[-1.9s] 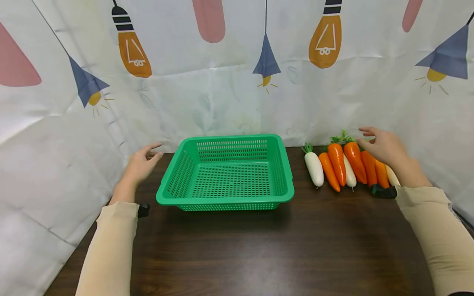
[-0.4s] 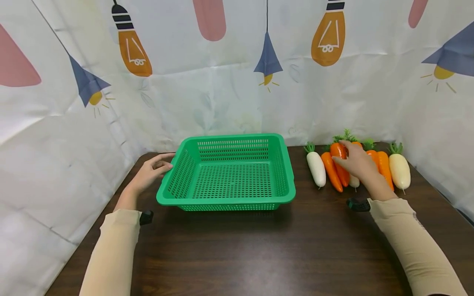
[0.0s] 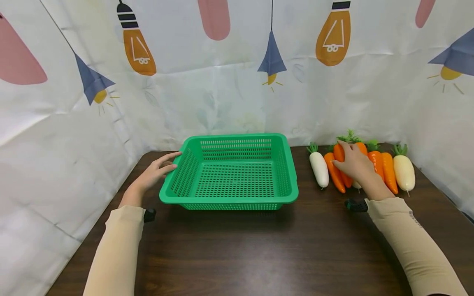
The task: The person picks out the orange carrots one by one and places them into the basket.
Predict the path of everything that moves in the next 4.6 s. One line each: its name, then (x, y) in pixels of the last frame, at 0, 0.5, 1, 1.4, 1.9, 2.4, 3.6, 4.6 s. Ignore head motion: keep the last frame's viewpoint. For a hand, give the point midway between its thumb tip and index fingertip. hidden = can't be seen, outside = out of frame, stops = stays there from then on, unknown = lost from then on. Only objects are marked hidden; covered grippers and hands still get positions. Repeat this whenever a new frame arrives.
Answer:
glossy orange carrot: (343, 163) (343, 162) (347, 160) (348, 156) (342, 150) (332, 146) (298, 142) (269, 139)
right hand: (331, 151) (333, 150) (338, 145) (338, 140) (332, 133) (321, 129) (287, 124) (260, 123)

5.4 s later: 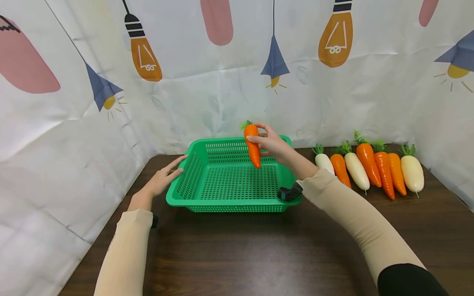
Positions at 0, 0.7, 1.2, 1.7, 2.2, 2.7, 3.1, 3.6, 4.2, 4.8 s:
glossy orange carrot: (253, 145) (235, 147) (229, 152) (220, 153) (218, 155) (215, 159) (214, 162) (213, 167) (210, 174) (210, 178)
right hand: (244, 130) (227, 133) (221, 137) (212, 139) (208, 139) (205, 144) (202, 148) (201, 155) (203, 162) (205, 167)

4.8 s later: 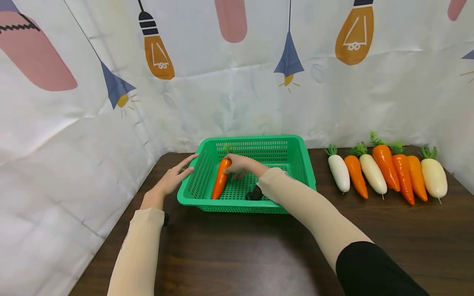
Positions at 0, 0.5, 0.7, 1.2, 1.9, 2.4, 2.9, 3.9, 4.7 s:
right hand: (215, 166) (216, 170) (215, 171) (213, 174) (218, 168) (220, 164) (232, 155) (277, 146) (328, 143)

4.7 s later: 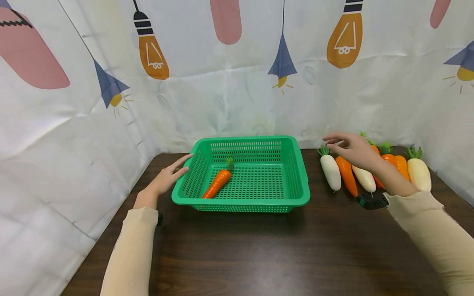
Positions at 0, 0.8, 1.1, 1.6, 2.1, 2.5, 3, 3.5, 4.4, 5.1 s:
long orange carrot with tall leaves: (376, 165) (376, 165) (376, 165) (376, 165) (375, 166) (374, 166) (374, 166) (375, 165) (376, 159) (366, 155)
right hand: (320, 143) (357, 146) (365, 148) (370, 150) (367, 151) (366, 153) (366, 153) (367, 151) (368, 141) (355, 136)

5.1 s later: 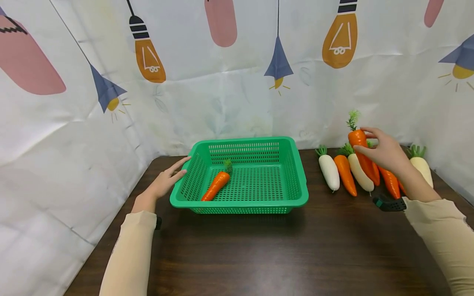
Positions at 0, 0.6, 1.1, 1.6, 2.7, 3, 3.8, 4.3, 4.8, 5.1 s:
long orange carrot with tall leaves: (363, 154) (346, 150) (330, 148) (317, 148) (285, 147) (277, 146) (258, 146) (249, 148) (242, 154) (239, 154)
right hand: (353, 136) (337, 132) (320, 130) (306, 130) (274, 129) (267, 129) (247, 130) (239, 133) (230, 138) (227, 138)

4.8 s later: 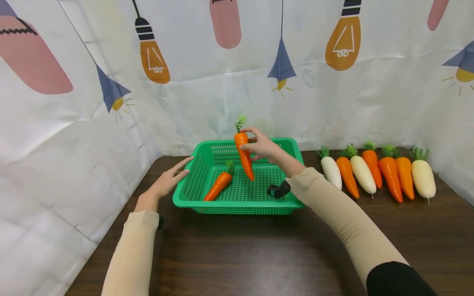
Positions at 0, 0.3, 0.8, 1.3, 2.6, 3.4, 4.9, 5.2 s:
long orange carrot with tall leaves: (244, 155) (241, 155) (238, 157) (238, 163) (239, 174) (236, 182) (226, 183) (227, 184)
right hand: (233, 138) (230, 139) (226, 139) (224, 147) (227, 162) (228, 174) (219, 176) (222, 175)

